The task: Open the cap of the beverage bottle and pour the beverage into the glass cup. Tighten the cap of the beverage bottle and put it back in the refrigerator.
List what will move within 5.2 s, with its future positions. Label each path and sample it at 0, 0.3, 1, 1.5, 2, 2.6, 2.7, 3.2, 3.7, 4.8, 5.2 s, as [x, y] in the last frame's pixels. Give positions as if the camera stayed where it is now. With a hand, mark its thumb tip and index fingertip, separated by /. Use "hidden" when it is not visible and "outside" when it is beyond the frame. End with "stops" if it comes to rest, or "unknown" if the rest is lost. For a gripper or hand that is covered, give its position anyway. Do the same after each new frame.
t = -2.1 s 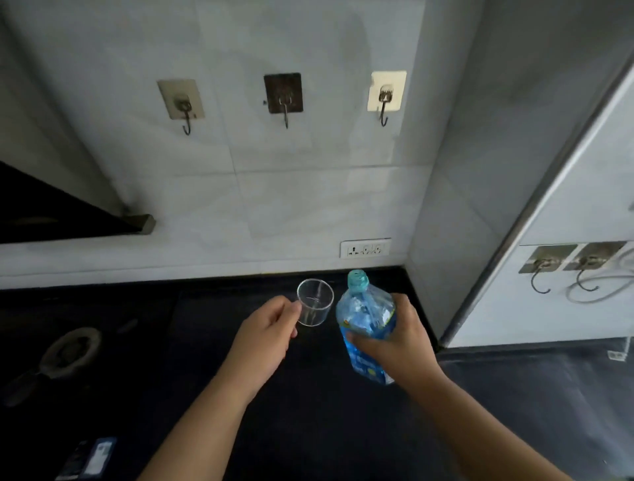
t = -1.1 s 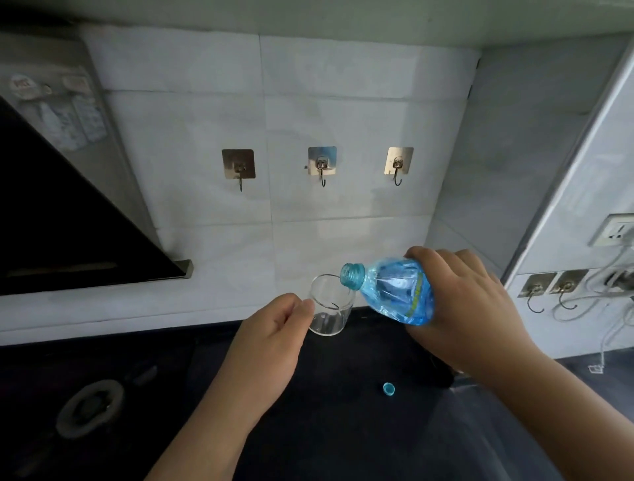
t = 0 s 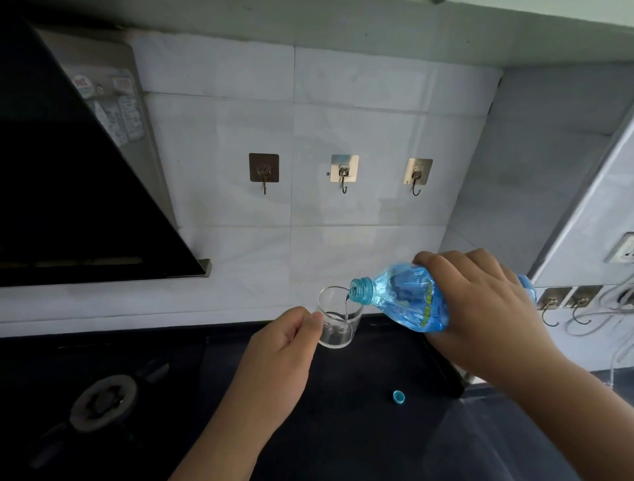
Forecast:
blue plastic beverage bottle: [434, 300] [432, 302] [444, 310] [447, 311] [445, 308] [421, 324] [416, 336] [388, 397] [375, 427] [376, 425] [375, 421]
small glass cup with handle: [338, 317] [337, 321] [344, 332] [349, 338] [349, 337] [344, 335] [344, 336] [339, 348] [327, 375] [336, 404] [336, 404]
left hand: [317, 309]/[298, 348] [316, 312]/[296, 352] [322, 326]/[305, 367] [327, 328]/[309, 372] [329, 329]/[312, 373] [326, 329]/[318, 368] [327, 331]/[320, 369] [327, 355]/[330, 380] [318, 392]/[330, 401] [331, 425]/[323, 411] [380, 448]/[372, 397]
right hand: [426, 328]/[420, 262] [427, 328]/[421, 265] [436, 338]/[429, 274] [438, 337]/[432, 272] [440, 334]/[433, 271] [408, 349]/[422, 291] [401, 354]/[421, 302] [378, 407]/[395, 371] [373, 444]/[387, 405] [379, 446]/[387, 406] [373, 450]/[381, 401]

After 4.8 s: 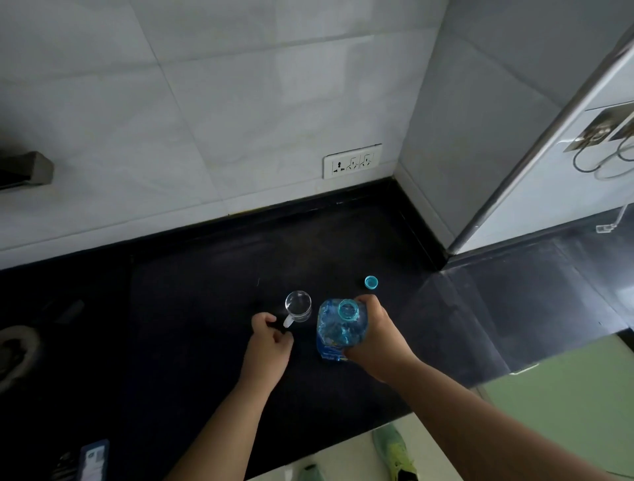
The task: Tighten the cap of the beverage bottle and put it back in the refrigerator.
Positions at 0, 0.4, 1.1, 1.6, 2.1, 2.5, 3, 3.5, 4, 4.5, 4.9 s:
blue plastic beverage bottle: [341, 329] [338, 327] [340, 330] [340, 333] [353, 318] [296, 322] [187, 346] [119, 403] [82, 451] [162, 476] [196, 387]
light blue bottle cap: [371, 283] [371, 283] [368, 283] [384, 295] [435, 176] hidden [310, 201] hidden hidden hidden hidden
left hand: [290, 333]/[279, 320] [345, 355]/[333, 301] [343, 355]/[328, 309] [358, 355]/[327, 316] [384, 340]/[325, 287] [373, 339]/[229, 218] [268, 395]/[115, 263] [228, 443]/outside outside outside/[74, 388] [263, 456]/[129, 332]
right hand: [345, 350]/[352, 306] [337, 358]/[346, 302] [380, 303]/[364, 285] [382, 304]/[378, 297] [425, 195]/[435, 175] unknown

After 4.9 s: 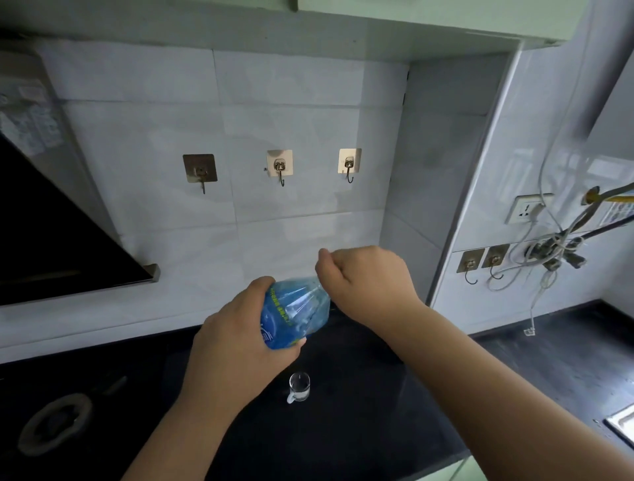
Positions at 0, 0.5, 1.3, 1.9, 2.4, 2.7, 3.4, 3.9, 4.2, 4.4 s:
blue plastic beverage bottle: [291, 314] [287, 316] [270, 319] [283, 273] [289, 325] [259, 444] hidden hidden hidden hidden
light blue bottle cap: hidden hidden [294, 263] [267, 204] [250, 261] [186, 390] hidden hidden hidden hidden
left hand: [305, 345]/[282, 294] [302, 343]/[278, 294] [294, 334]/[262, 285] [302, 283]/[267, 238] [319, 330]/[267, 291] [313, 439]/[216, 418] unknown
right hand: [321, 248]/[348, 283] [308, 254]/[337, 281] [312, 259]/[303, 279] [305, 322]/[287, 267] [320, 361]/[283, 319] [307, 468]/[246, 420] unknown

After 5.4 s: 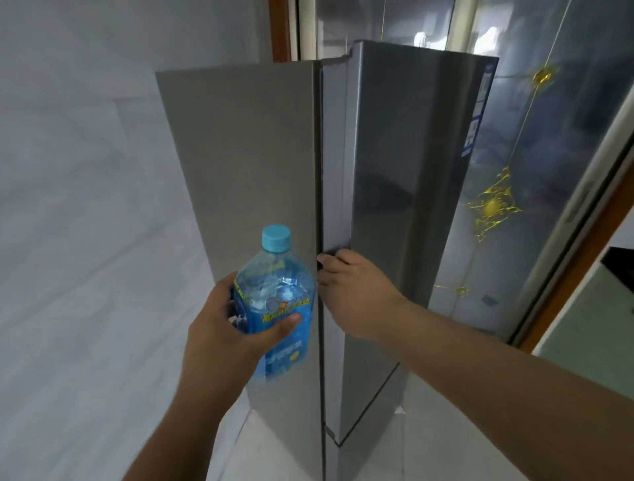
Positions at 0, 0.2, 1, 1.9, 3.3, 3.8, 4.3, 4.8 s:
blue plastic beverage bottle: [275, 309] [279, 302] [288, 301] [312, 308] [517, 251] [517, 236] [525, 217] [512, 220]
light blue bottle cap: [276, 238] [280, 233] [291, 234] [319, 240] [548, 181] [517, 168] [478, 193] [472, 197]
gray upper refrigerator door: [401, 223] [399, 225] [394, 229] [456, 244] [569, 231] stops
left hand: [297, 322]/[258, 277] [301, 315]/[267, 273] [310, 313]/[276, 274] [334, 322]/[304, 281] [527, 273]/[501, 224] [514, 252]/[503, 185] [465, 201]/[459, 197] [464, 203]/[460, 203]
right hand: [335, 306]/[333, 301] [342, 308]/[342, 305] [356, 315]/[346, 307] [387, 375]/[384, 341] [513, 315]/[527, 259] [497, 287]/[528, 255] [534, 252]/[563, 209] [524, 248]/[544, 215]

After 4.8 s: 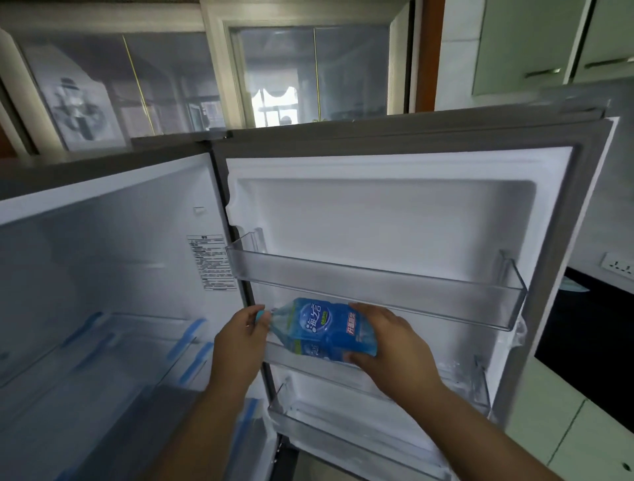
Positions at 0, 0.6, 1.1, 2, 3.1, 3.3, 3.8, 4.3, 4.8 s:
blue plastic beverage bottle: [319, 329] [326, 335] [321, 331] [340, 346] [340, 346] hidden hidden hidden hidden
light blue bottle cap: [260, 317] hidden hidden [290, 337] hidden hidden hidden hidden hidden
gray upper refrigerator door: [391, 303] [391, 303] [391, 303] [391, 303] [358, 445] [310, 478] [223, 477] [146, 462] [117, 471]
left hand: [265, 310]/[264, 307] [276, 322]/[284, 318] [297, 325]/[309, 309] [481, 416]/[464, 389] outside outside outside outside outside
right hand: [345, 355]/[351, 304] [344, 350]/[344, 318] [362, 353]/[357, 315] [549, 371]/[574, 329] outside/[498, 439] outside outside outside outside

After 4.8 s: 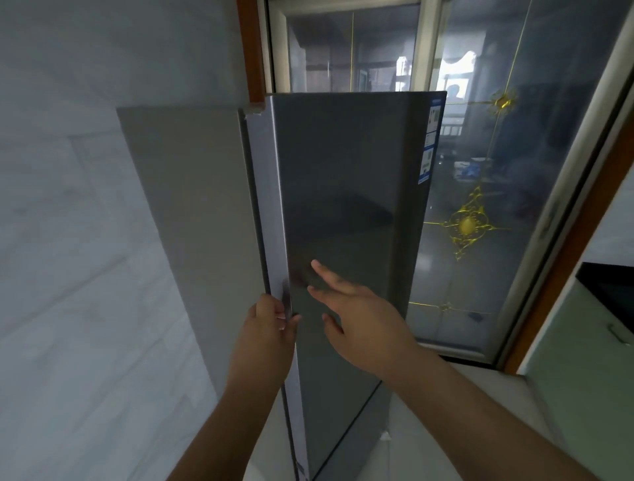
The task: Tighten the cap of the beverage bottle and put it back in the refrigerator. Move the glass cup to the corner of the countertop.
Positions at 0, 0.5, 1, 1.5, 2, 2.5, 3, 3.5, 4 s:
gray upper refrigerator door: [347, 263] [322, 231] hidden hidden hidden hidden hidden hidden hidden
left hand: [297, 315]/[283, 313] [385, 355]/[380, 347] outside unknown
right hand: [325, 313]/[306, 283] [435, 357]/[434, 342] unknown

